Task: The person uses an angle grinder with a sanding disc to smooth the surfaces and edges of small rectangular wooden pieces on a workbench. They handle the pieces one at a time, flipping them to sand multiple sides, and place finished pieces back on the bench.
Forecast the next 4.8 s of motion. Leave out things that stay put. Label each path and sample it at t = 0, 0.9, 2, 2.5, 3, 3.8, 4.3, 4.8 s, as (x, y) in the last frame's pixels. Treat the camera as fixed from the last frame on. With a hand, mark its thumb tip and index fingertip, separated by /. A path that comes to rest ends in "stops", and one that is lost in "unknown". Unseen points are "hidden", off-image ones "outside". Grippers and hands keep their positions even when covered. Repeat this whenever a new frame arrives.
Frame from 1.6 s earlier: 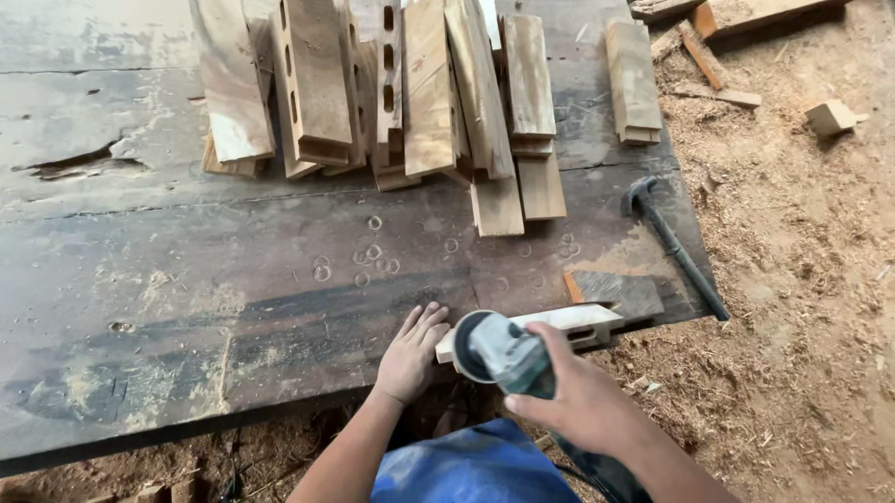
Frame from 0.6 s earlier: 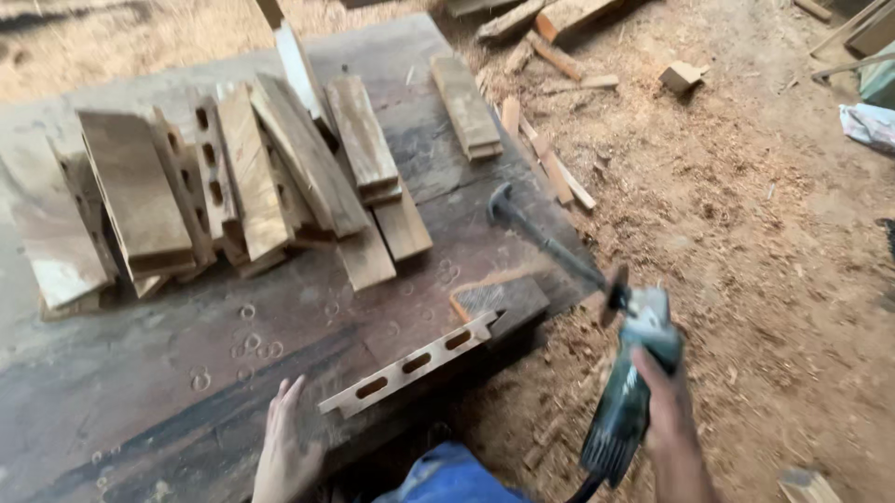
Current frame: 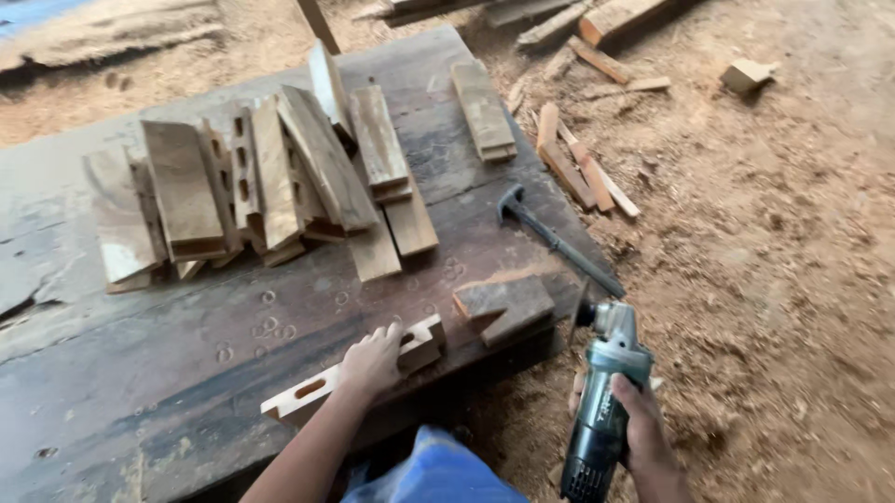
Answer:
teal angle grinder: (607, 394) (476, 362) (477, 362) (475, 360) (496, 360) (520, 362) (487, 367) (484, 371)
left hand: (405, 364)/(397, 337) (406, 371)/(385, 350) (408, 368)/(387, 349) (408, 370)/(387, 350) (408, 370)/(387, 350) (391, 363)/(390, 336) (398, 370)/(392, 328) (396, 369)/(392, 328)
right hand: (606, 376)/(586, 357) (449, 375)/(485, 314) (451, 371)/(486, 312) (450, 370)/(485, 310) (466, 368)/(509, 311) (486, 370)/(531, 313) (462, 387)/(494, 319) (460, 388)/(488, 321)

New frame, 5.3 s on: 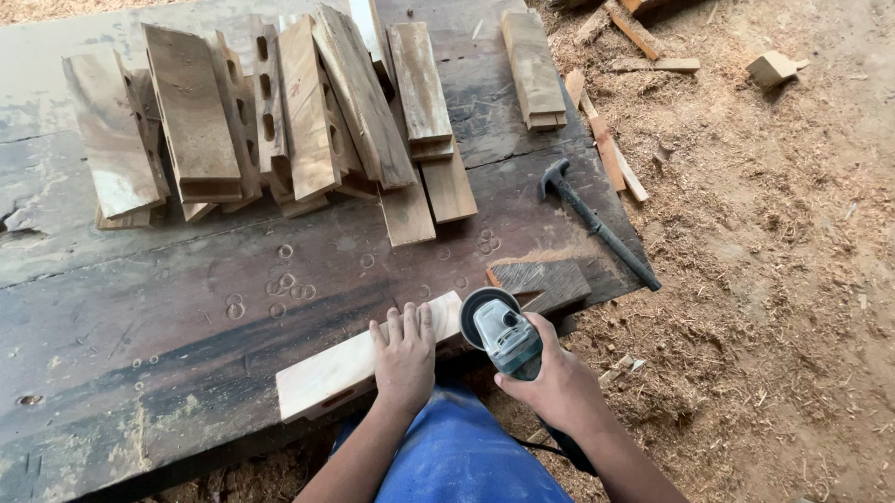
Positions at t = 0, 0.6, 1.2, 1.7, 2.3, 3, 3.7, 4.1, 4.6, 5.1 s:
teal angle grinder: (524, 365) (536, 361) (534, 362) (557, 369) (520, 355) (519, 357) (519, 354) (536, 350) (532, 354) (540, 361)
left hand: (419, 350)/(421, 304) (418, 350)/(421, 304) (418, 348)/(421, 302) (440, 344)/(414, 298) (438, 354)/(421, 310) (423, 345)/(422, 306) stops
right hand: (499, 382)/(533, 312) (506, 373)/(544, 309) (509, 378)/(541, 312) (526, 375)/(573, 318) (494, 371)/(532, 303) (493, 374)/(528, 304) (495, 371)/(530, 302) (506, 363)/(546, 299) (504, 367)/(541, 302) (512, 373)/(552, 308)

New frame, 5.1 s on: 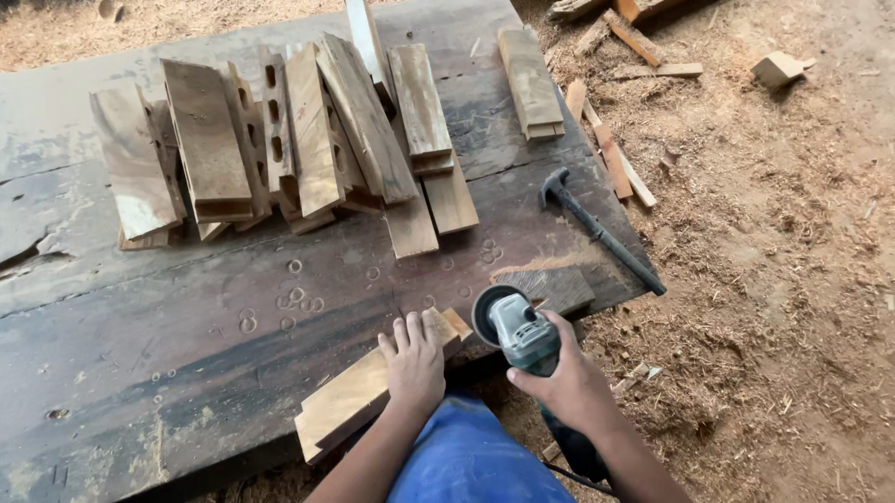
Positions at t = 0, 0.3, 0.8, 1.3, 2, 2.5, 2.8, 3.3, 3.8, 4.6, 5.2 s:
teal angle grinder: (541, 366) (523, 367) (520, 367) (524, 367) (526, 368) (537, 362) (557, 397) (531, 388) (514, 380) (522, 393) (507, 378)
wooden piece with three slots: (380, 381) (378, 384) (377, 386) (378, 386) (380, 388) (375, 387) (373, 361) (363, 361) (362, 361) (365, 381) (368, 379)
left hand: (426, 360)/(422, 311) (427, 357)/(420, 312) (428, 358)/(420, 313) (425, 360)/(421, 313) (423, 361)/(419, 314) (424, 357)/(419, 312) (435, 367)/(418, 293) (418, 359)/(412, 305) (422, 358)/(417, 305) (427, 380)/(412, 319) (426, 379)/(411, 324)
right hand: (512, 378)/(552, 313) (499, 386)/(531, 316) (497, 386)/(527, 318) (502, 387)/(529, 317) (504, 388)/(533, 320) (511, 374)/(544, 316) (564, 373)/(527, 375) (539, 359)/(499, 367) (515, 348)/(486, 356) (521, 360)/(494, 372) (501, 346)/(478, 364)

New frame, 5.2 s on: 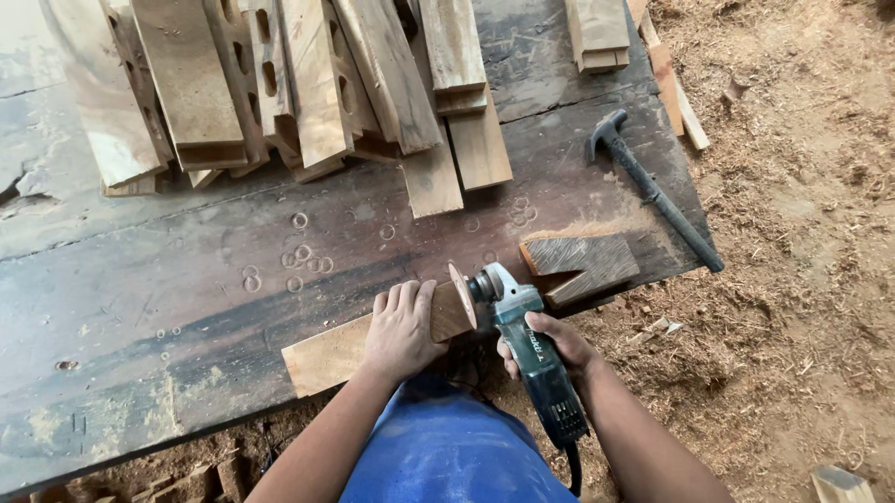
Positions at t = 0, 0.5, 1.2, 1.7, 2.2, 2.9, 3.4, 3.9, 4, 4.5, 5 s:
teal angle grinder: (536, 351) (632, 407) (614, 419) (562, 358) (539, 342) (531, 340) (649, 361) (651, 371) (640, 362) (610, 313) (608, 313)
wooden piece with three slots: (379, 338) (390, 287) (371, 292) (373, 340) (374, 340) (371, 340) (417, 320) (443, 297) stops
left hand: (443, 342)/(429, 280) (414, 283)/(364, 248) (400, 321)/(409, 252) (426, 330)/(420, 300) (439, 336)/(419, 309) (442, 337)/(420, 306) (476, 309)/(467, 292) (508, 309)/(486, 273) stops
right hand: (533, 318)/(503, 329) (653, 391)/(595, 363) (628, 403)/(585, 380) (524, 370)/(581, 298) (505, 355)/(555, 282) (502, 352)/(550, 278) (620, 352)/(675, 309) (618, 365)/(681, 319) (605, 357)/(670, 304) (574, 320)/(629, 258) (575, 323)/(627, 260)

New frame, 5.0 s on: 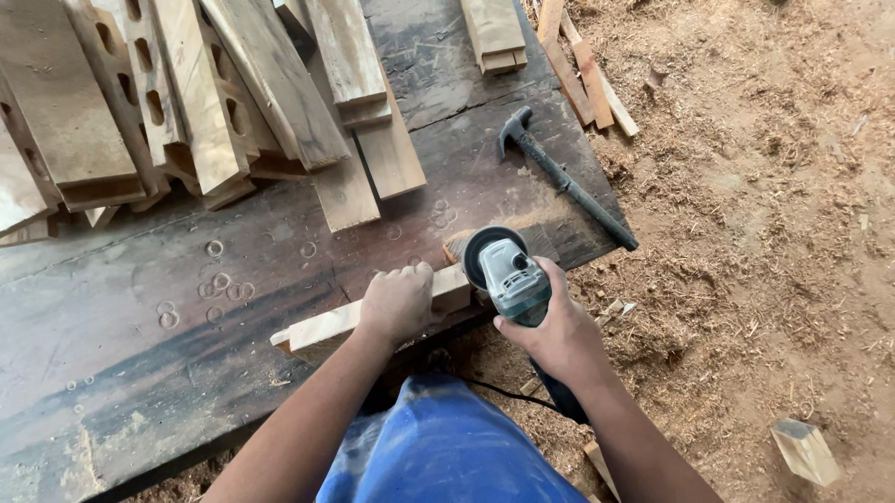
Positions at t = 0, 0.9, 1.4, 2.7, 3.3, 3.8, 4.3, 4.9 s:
teal angle grinder: (529, 312) (527, 310) (538, 311) (572, 375) (558, 356) (552, 351) (551, 349) (556, 356)
wooden piece with three slots: (375, 314) (376, 314) (377, 311) (378, 324) (385, 328) stops
left hand: (441, 318)/(420, 287) (443, 317)/(420, 287) (442, 317)/(419, 286) (424, 320)/(434, 281) (431, 323)/(436, 273) stops
right hand: (498, 325)/(542, 258) (497, 323)/(541, 258) (507, 321)/(555, 259) (536, 375)/(596, 317) (524, 367)/(575, 296) (518, 364)/(568, 294) (519, 366)/(565, 295) (526, 374)/(565, 303)

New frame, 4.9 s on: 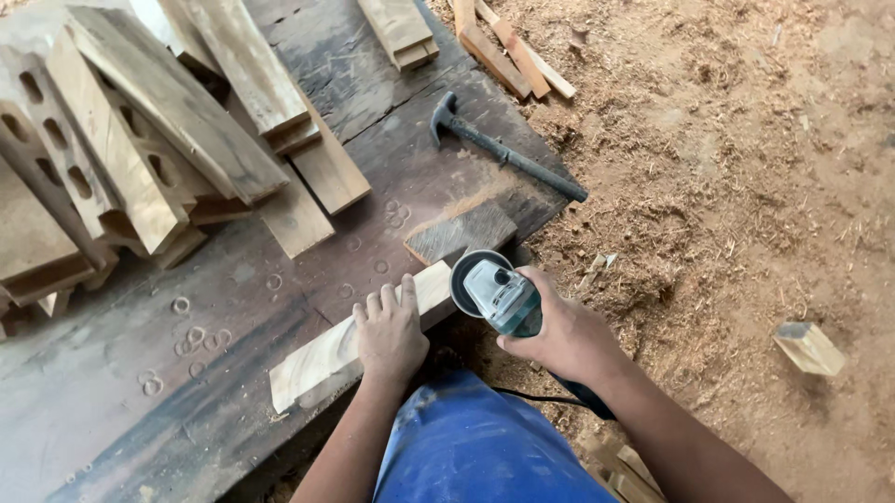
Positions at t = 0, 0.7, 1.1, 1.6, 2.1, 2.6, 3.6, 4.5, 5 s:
teal angle grinder: (524, 319) (514, 317) (517, 322) (563, 321) (570, 342) (525, 308) (490, 277) stops
wooden piece with three slots: (364, 340) (363, 340) (364, 343) (367, 339) (345, 324) (358, 316) (353, 321) stops
left hand: (408, 327)/(404, 275) (408, 324)/(404, 276) (407, 328)/(403, 277) (403, 354)/(386, 281) (384, 328)/(366, 280) (422, 308)/(389, 279) stops
right hand: (500, 343)/(521, 267) (491, 338)/(520, 264) (495, 343)/(522, 270) (527, 331)/(570, 268) (533, 348)/(578, 282) (495, 323)/(532, 248) (467, 300)/(488, 227) stops

